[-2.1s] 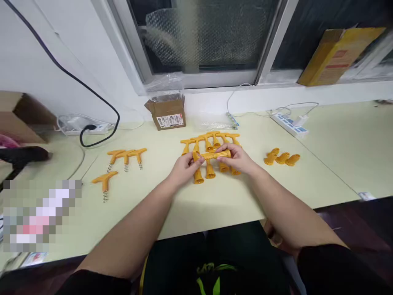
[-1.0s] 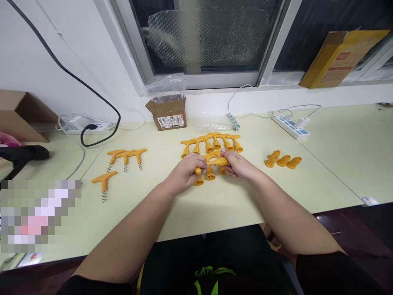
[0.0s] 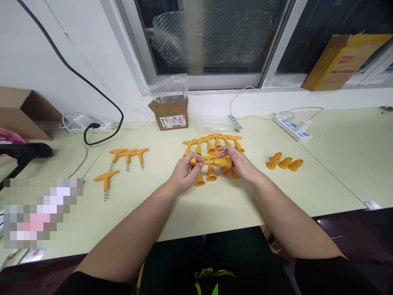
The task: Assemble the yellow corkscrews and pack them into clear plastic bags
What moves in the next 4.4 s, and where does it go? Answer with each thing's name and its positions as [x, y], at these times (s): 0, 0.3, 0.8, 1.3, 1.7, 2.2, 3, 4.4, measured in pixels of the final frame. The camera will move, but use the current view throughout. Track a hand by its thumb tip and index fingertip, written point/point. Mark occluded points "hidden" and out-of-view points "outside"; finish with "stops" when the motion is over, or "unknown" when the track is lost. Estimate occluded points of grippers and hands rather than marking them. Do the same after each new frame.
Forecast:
yellow corkscrew with T-handle and sleeve: [211, 162] [207, 158] [207, 162] [207, 163] [210, 168] [214, 171] [212, 171] [209, 170]
left hand: [202, 166]/[203, 165] [199, 157]/[197, 158] [207, 167]/[197, 164] [210, 166]/[205, 163] [214, 173]/[213, 167] [214, 178]/[218, 174] [214, 177]/[216, 172] [208, 170]/[205, 174]
right hand: [228, 148]/[219, 159] [220, 164]/[218, 154] [220, 157]/[226, 168] [216, 161]/[217, 162] [218, 155]/[223, 164] [216, 162]/[225, 168] [218, 160]/[223, 168] [216, 163]/[218, 172]

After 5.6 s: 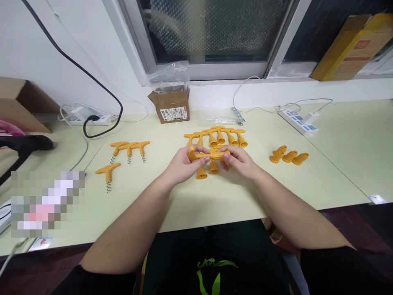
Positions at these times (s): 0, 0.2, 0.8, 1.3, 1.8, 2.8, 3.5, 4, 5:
left hand: [213, 159]/[209, 154] [214, 159]/[210, 157] [210, 153]/[201, 158] [214, 162]/[206, 158] [213, 162]/[205, 158] [212, 161]/[203, 158] [213, 165]/[208, 159] [213, 167]/[213, 160] [211, 168]/[210, 161]

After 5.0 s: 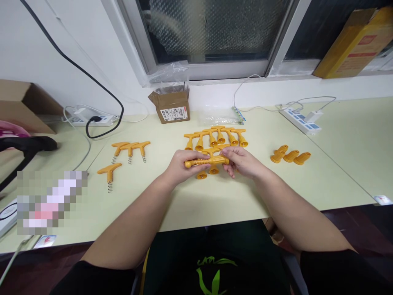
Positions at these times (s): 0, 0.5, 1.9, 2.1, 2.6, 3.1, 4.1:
right hand: [221, 150]/[221, 160] [218, 151]/[222, 158] [220, 152]/[221, 162] [219, 153]/[222, 163] [218, 163]/[217, 154] [217, 155]/[223, 167] [218, 157]/[222, 164]

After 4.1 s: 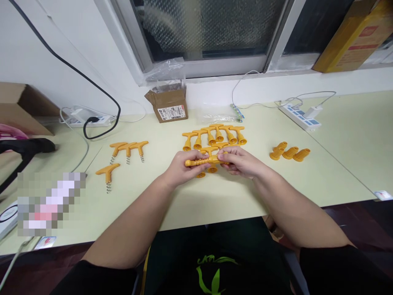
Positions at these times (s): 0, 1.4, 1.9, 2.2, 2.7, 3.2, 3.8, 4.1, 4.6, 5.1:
left hand: [210, 167]/[206, 163] [210, 163]/[205, 158] [210, 171]/[207, 165] [209, 166]/[205, 162] [207, 165]/[201, 160] [202, 151]/[198, 160] [204, 149]/[196, 160] [206, 163]/[200, 167] [207, 157]/[198, 164] [204, 148]/[193, 158]
right hand: [216, 156]/[220, 162] [215, 163]/[214, 155] [213, 157]/[221, 164] [214, 164]/[212, 155] [214, 165]/[212, 155] [214, 162]/[213, 156] [213, 165]/[214, 157] [214, 154]/[216, 159] [214, 160]/[217, 159] [213, 165]/[214, 161]

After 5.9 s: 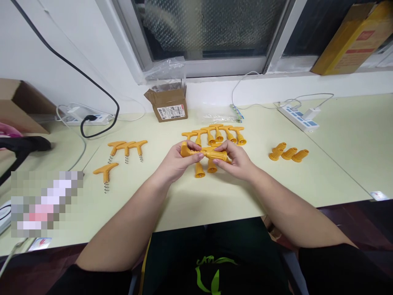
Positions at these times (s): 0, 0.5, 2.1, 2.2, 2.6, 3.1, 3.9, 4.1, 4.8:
yellow corkscrew with T-handle and sleeve: [205, 153] [203, 149] [194, 147] [195, 147] [197, 142] [200, 144] [204, 147] [204, 148] [199, 155]
left hand: [205, 156]/[198, 151] [206, 153]/[203, 146] [196, 159]/[195, 149] [197, 162]/[196, 147] [198, 157]/[196, 143] [196, 155]/[200, 147] [208, 162]/[204, 154] [206, 159]/[203, 152] [211, 156]/[203, 164]
right hand: [214, 162]/[218, 154] [207, 159]/[213, 155] [189, 141]/[192, 137] [191, 140]/[193, 137] [201, 135]/[196, 132] [212, 138]/[200, 126] [202, 135]/[210, 141] [200, 132]/[211, 142] [188, 138]/[200, 143]

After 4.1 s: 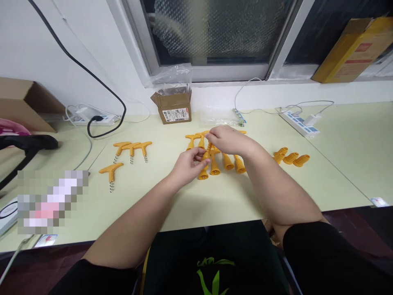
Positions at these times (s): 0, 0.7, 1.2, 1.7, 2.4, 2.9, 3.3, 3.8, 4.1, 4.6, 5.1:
yellow corkscrew with T-handle and sleeve: [208, 151] [203, 157] [203, 155] [203, 153] [201, 152] [203, 151] [208, 144] [211, 149] [242, 145] [249, 160] [253, 164]
left hand: [210, 161]/[207, 154] [215, 159]/[207, 166] [212, 154]/[206, 164] [210, 158]/[209, 159] [207, 156]/[205, 158] [211, 157]/[209, 154] [209, 161]/[208, 146] [215, 172]/[211, 150] [208, 158]/[210, 156] [198, 156]/[201, 154] [139, 185]/[136, 178]
right hand: [204, 135]/[215, 145] [193, 141]/[205, 145] [193, 138]/[205, 142] [191, 144]/[204, 148] [192, 145]/[203, 148] [195, 143]/[207, 144] [215, 136]/[208, 131] [215, 137]/[212, 133] [242, 138]/[240, 133] [251, 148]/[252, 139] [253, 174]/[251, 167]

